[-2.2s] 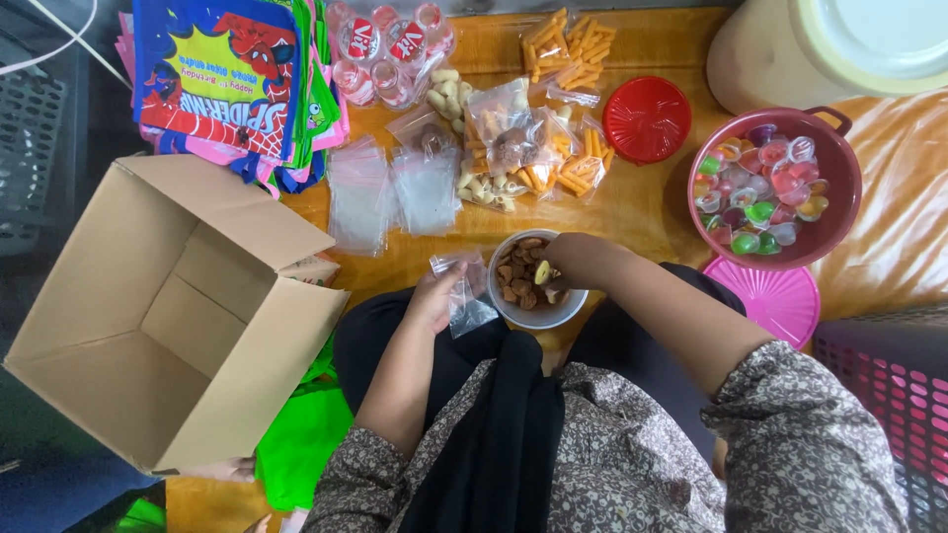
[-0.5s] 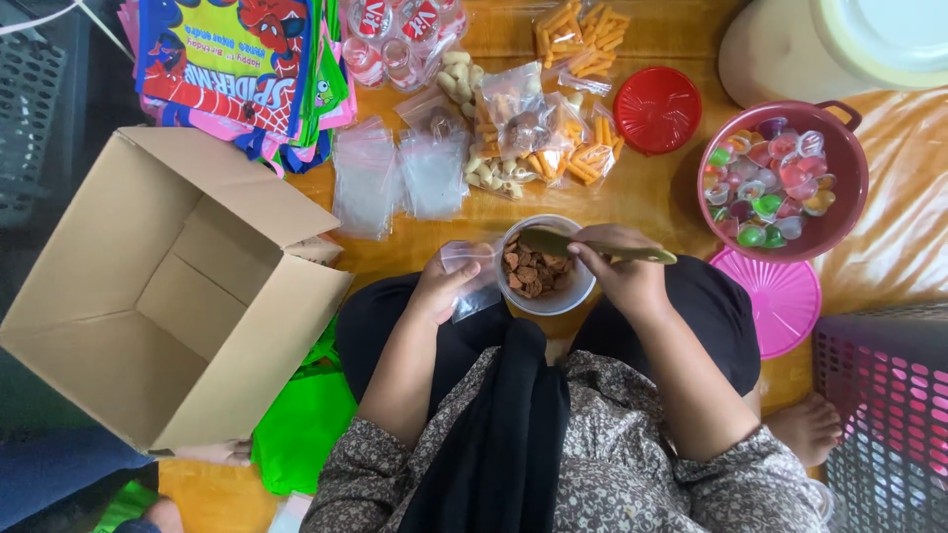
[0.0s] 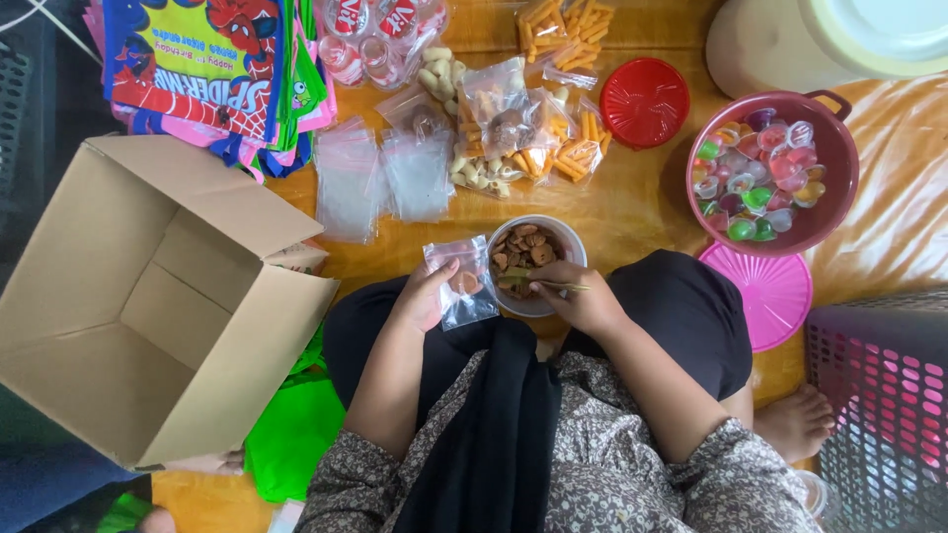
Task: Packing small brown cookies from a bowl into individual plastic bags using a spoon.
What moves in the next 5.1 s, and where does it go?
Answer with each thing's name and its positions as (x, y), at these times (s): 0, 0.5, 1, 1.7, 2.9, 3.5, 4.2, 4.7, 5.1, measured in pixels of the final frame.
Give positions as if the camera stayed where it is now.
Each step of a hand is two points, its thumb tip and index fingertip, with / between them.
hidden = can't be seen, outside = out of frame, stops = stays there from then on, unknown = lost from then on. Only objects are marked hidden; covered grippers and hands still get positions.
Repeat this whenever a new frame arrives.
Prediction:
olive green plastic spoon: (536, 280) (550, 273) (554, 264) (559, 263) (568, 276) (567, 290) (552, 283) (591, 278) (574, 287)
small clear zip bag: (462, 281) (464, 296) (493, 313) (484, 314) (471, 311) (466, 295) (470, 295) (468, 292) (474, 300)
left hand: (461, 259)/(464, 244) (481, 297)/(481, 267) (489, 333)/(497, 307) (487, 309)/(497, 299) (484, 302)/(484, 289) (471, 283)/(472, 270) (473, 284)/(478, 270) (475, 280)/(476, 268) (488, 302)/(483, 283)
right hand: (535, 287)/(532, 280) (542, 269)/(542, 263) (553, 260)/(547, 252) (557, 258)/(556, 261) (546, 277)/(541, 267) (552, 282)/(570, 289) (542, 286)/(554, 284) (586, 287)/(593, 279) (562, 294)/(566, 284)

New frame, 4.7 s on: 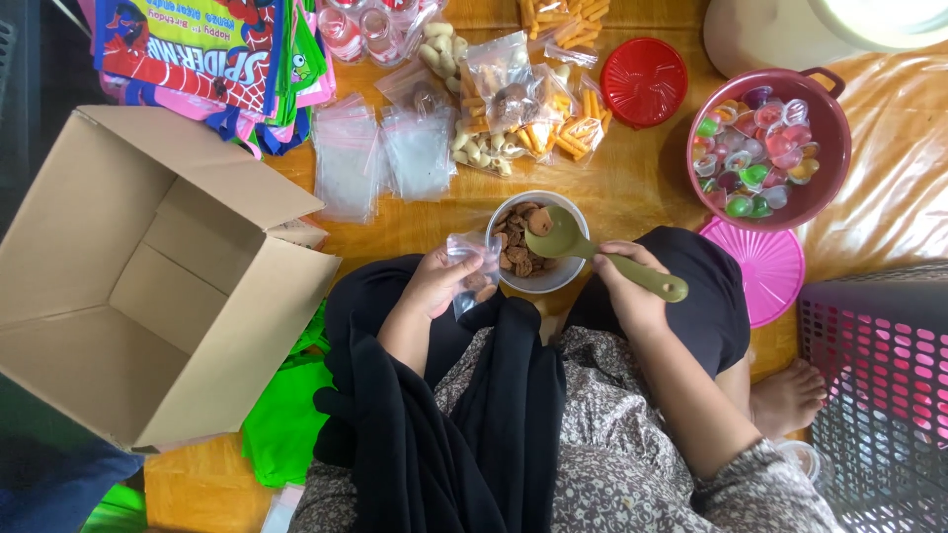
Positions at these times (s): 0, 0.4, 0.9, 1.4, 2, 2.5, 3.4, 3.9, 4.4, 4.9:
olive green plastic spoon: (598, 253) (587, 255) (607, 229) (568, 232) (615, 240) (568, 266) (608, 286) (663, 280) (657, 289) (609, 311)
small clear zip bag: (474, 269) (482, 278) (477, 275) (480, 270) (483, 275) (488, 283) (541, 293) (602, 286) (600, 295) (584, 321)
left hand: (482, 257)/(482, 246) (495, 279)/(489, 260) (487, 271)/(482, 251) (490, 267)/(487, 246) (489, 271)/(492, 250) (491, 289)/(493, 261) (529, 292)/(534, 283) (564, 275)/(564, 268) (554, 285)/(559, 282) (565, 307)/(569, 303)
right hand: (593, 262)/(600, 254) (574, 263)/(579, 253) (596, 226)/(605, 219) (561, 230)/(571, 226) (608, 238)/(622, 226) (563, 271)/(556, 269) (573, 302)/(568, 283) (627, 297)/(632, 282) (623, 300)/(618, 281) (583, 314)/(585, 299)

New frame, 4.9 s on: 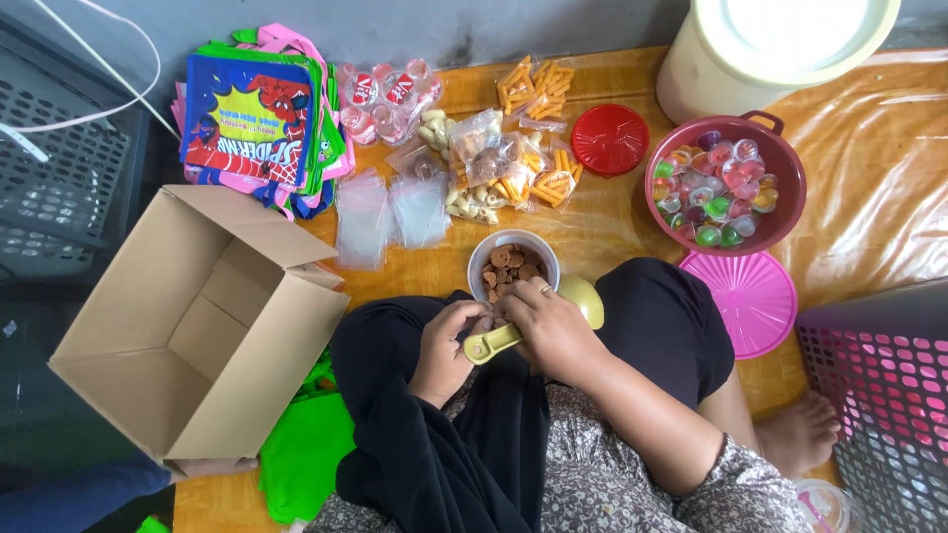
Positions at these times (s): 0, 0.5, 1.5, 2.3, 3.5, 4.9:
olive green plastic spoon: (530, 323) (530, 332) (521, 293) (511, 108) (535, 254) (526, 318)
small clear zip bag: (487, 320) (485, 327) (455, 301) (466, 141) (473, 150) (473, 150)
small clear zip bag: hidden hidden hidden hidden (369, 224) (474, 325)
left hand: (486, 317)/(490, 314) (483, 328)/(487, 323) (435, 294)/(438, 287) unknown
right hand: (509, 326)/(507, 312) (510, 332)/(504, 321) (503, 293)/(497, 288) (498, 128)/(519, 137) (514, 259)/(499, 238) (509, 326)/(495, 309)

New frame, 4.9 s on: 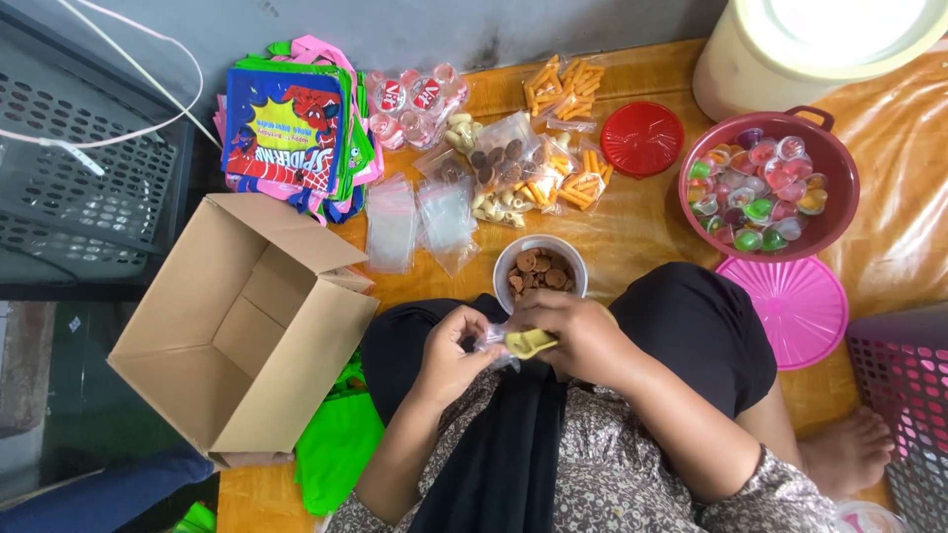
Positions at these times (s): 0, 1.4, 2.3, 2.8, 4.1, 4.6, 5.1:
olive green plastic spoon: (545, 339) (506, 338) (496, 358) (551, 275) (543, 280) (559, 281) (549, 289)
small clear zip bag: (493, 343) (478, 330) (452, 346) (451, 283) (467, 294) (462, 293) (485, 304)
left hand: (512, 353)/(492, 332) (484, 340)/(474, 319) (473, 375)/(471, 325) (477, 293)/(446, 262) (486, 309)/(459, 272) (485, 305)/(457, 271) (502, 315)/(490, 281)
right hand: (528, 347)/(514, 329) (503, 343)/(493, 340) (483, 360)/(461, 354) (542, 268)/(550, 268) (525, 279)/(530, 271) (547, 276)/(554, 276) (532, 285)/(550, 286)

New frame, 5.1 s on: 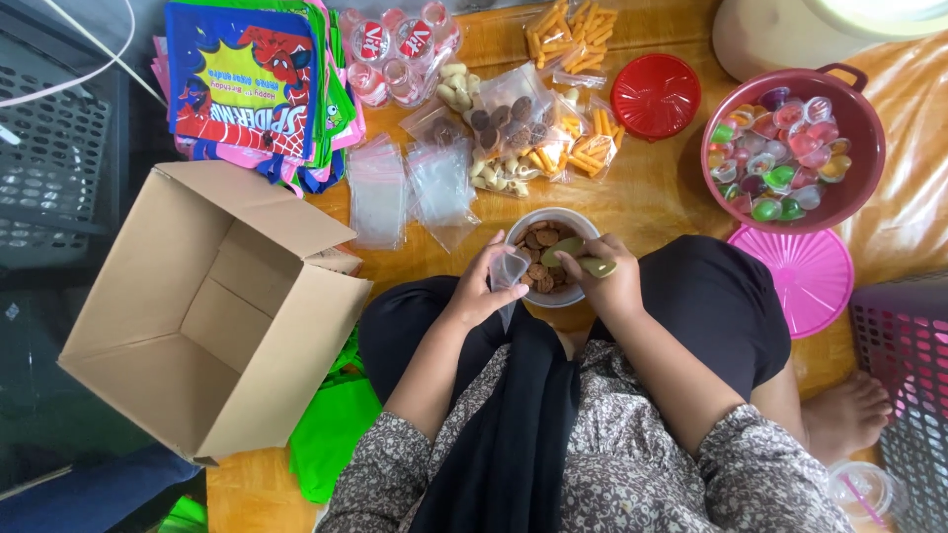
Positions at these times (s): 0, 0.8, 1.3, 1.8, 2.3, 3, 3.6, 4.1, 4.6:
olive green plastic spoon: (578, 261) (593, 270) (604, 275) (652, 276) (601, 272) (562, 271) (555, 256) (614, 256) (568, 265)
small clear zip bag: (507, 278) (521, 296) (516, 292) (510, 269) (511, 266) (482, 261) (484, 260) (495, 267) (491, 266)
left hand: (527, 289)/(511, 252) (541, 316)/(538, 274) (537, 322)/(533, 275) (531, 285)/(509, 241) (531, 284)/(506, 238) (507, 268)/(479, 232) (509, 271)/(482, 232) (505, 283)/(498, 236) (505, 280)/(495, 238)
right hand: (559, 256)/(578, 257) (585, 267)/(587, 263) (604, 262)/(605, 261) (648, 263)/(649, 256) (586, 273)/(584, 267) (553, 263)/(557, 262) (548, 251)/(550, 250) (609, 249)/(614, 244) (554, 265)/(552, 253)

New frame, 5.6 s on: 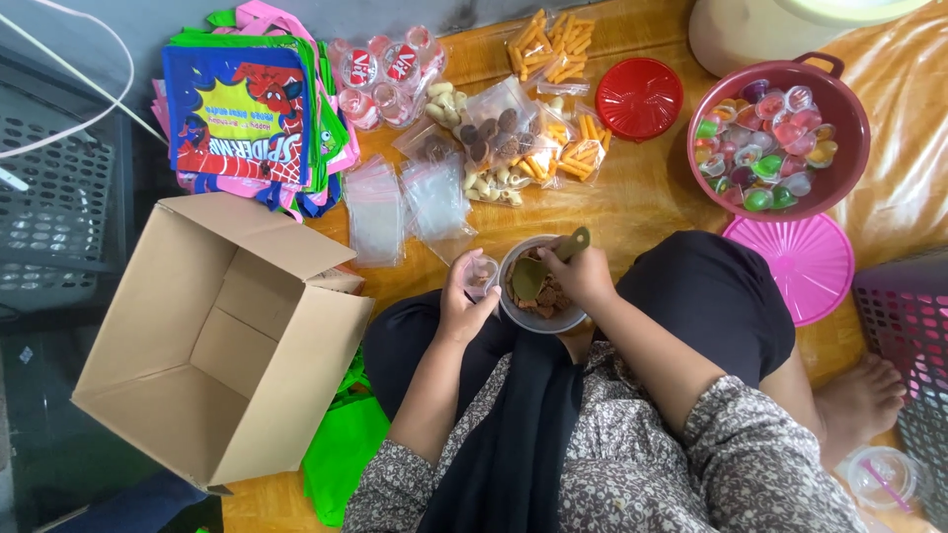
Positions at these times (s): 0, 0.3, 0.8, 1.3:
olive green plastic spoon: (548, 262) (544, 261) (549, 264) (555, 280)
small clear zip bag: (480, 277) (480, 281) (489, 283) (513, 307)
left hand: (501, 292)/(483, 252) (502, 292)/(483, 251) (504, 300)/(493, 258) (513, 331)/(514, 294)
right hand: (542, 256)/(549, 254) (537, 253)/(542, 252) (540, 257)/(544, 253) (543, 275)/(547, 268)

